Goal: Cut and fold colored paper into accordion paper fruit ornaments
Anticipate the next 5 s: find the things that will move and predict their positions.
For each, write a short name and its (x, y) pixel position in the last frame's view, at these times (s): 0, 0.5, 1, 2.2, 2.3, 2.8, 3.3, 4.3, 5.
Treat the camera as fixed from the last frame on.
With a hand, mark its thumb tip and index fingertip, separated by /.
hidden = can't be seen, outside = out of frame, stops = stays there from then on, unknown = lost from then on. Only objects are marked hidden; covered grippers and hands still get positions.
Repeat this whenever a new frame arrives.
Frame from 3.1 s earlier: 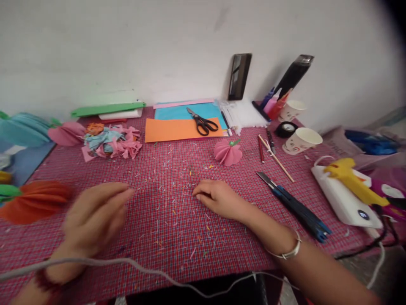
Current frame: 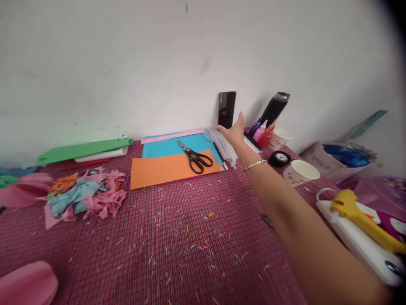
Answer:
black smartphone: (226, 109) (227, 108) (229, 111) (203, 200) (202, 200) (206, 205) (208, 206) (219, 212) (216, 214)
right hand: (219, 128)/(242, 114) (218, 124)/(238, 111) (217, 133)/(242, 115) (223, 210)/(214, 192) (223, 210)/(214, 191) (247, 212)/(246, 179) (219, 216)/(222, 184) (222, 220)/(218, 199) (221, 223)/(218, 201)

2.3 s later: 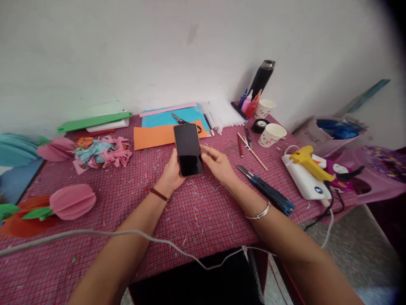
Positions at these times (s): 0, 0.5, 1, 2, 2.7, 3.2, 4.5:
black smartphone: (188, 150) (191, 154) (193, 155) (199, 156) (198, 158) (197, 157) (197, 154)
left hand: (177, 148)/(191, 146) (169, 150)/(192, 148) (171, 149)/(195, 150) (187, 152)/(201, 151) (185, 153)/(199, 151) (186, 153)/(197, 150) (183, 148)/(198, 146)
right hand: (202, 155)/(198, 145) (215, 150)/(215, 127) (198, 157)/(198, 133) (200, 159)/(200, 149) (199, 161)/(199, 151) (192, 165)/(200, 152) (207, 167)/(198, 151)

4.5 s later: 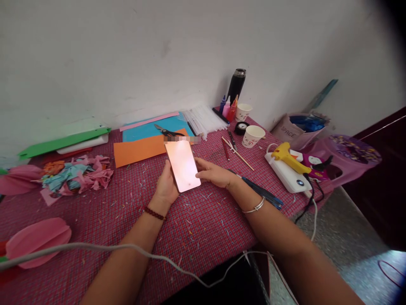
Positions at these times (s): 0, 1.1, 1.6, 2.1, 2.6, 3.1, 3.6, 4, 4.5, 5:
black smartphone: (183, 165) (176, 162) (177, 163) (178, 164) (184, 166) (188, 168) (190, 168) stops
left hand: (168, 160)/(183, 156) (161, 157)/(176, 153) (162, 157)/(176, 152) (163, 158)/(177, 153) (170, 159)/(184, 155) (174, 160)/(187, 157) (175, 162)/(187, 158) stops
right hand: (194, 177)/(184, 162) (186, 186)/(182, 175) (186, 173)/(181, 171) (193, 160)/(187, 174) (198, 155)/(190, 161) (200, 154)/(196, 163) (200, 154)/(196, 163) (196, 165)/(191, 159) (196, 159)/(191, 158) (195, 161)/(191, 159)

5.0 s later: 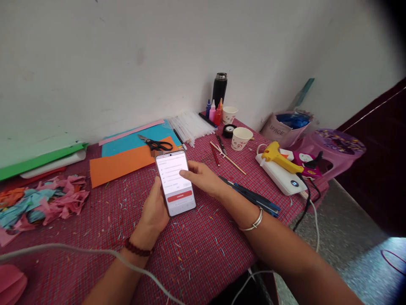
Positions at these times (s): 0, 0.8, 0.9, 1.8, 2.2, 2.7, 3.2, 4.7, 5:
black smartphone: (176, 183) (175, 182) (173, 182) (168, 180) (160, 179) stops
left hand: (160, 174)/(175, 170) (159, 175)/(174, 171) (154, 175)/(172, 171) (141, 175)/(170, 170) (130, 174)/(159, 172) (136, 172)/(158, 168) stops
right hand: (179, 172)/(175, 171) (186, 160)/(175, 169) (184, 164)/(175, 171) (181, 170)/(179, 176) (182, 194)/(180, 189) (181, 197)/(182, 193) stops

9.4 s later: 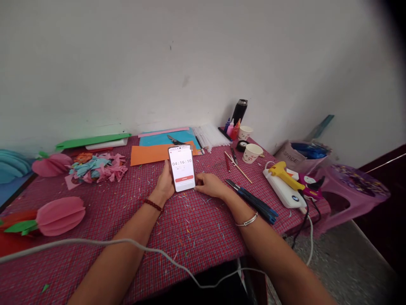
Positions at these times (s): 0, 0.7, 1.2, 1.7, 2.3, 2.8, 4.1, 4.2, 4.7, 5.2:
black smartphone: (182, 168) (182, 168) (181, 168) (181, 168) (183, 171) (185, 174) (186, 175) (188, 175) (189, 119) (186, 119)
left hand: (168, 159)/(182, 160) (167, 160)/(181, 160) (167, 159)/(182, 160) (171, 158)/(182, 159) (173, 160)/(184, 162) (175, 162)/(185, 164) (176, 162)/(186, 165) (175, 162)/(187, 164) (170, 163)/(181, 164) (172, 164)/(183, 166)
right hand: (196, 188)/(197, 187) (196, 188)/(197, 187) (195, 188)/(196, 187) (195, 188)/(196, 187) (195, 173)/(194, 175) (196, 171)/(195, 173) (195, 173)/(197, 177) (196, 173)/(199, 177) (196, 120)/(194, 120) (192, 119)/(189, 118)

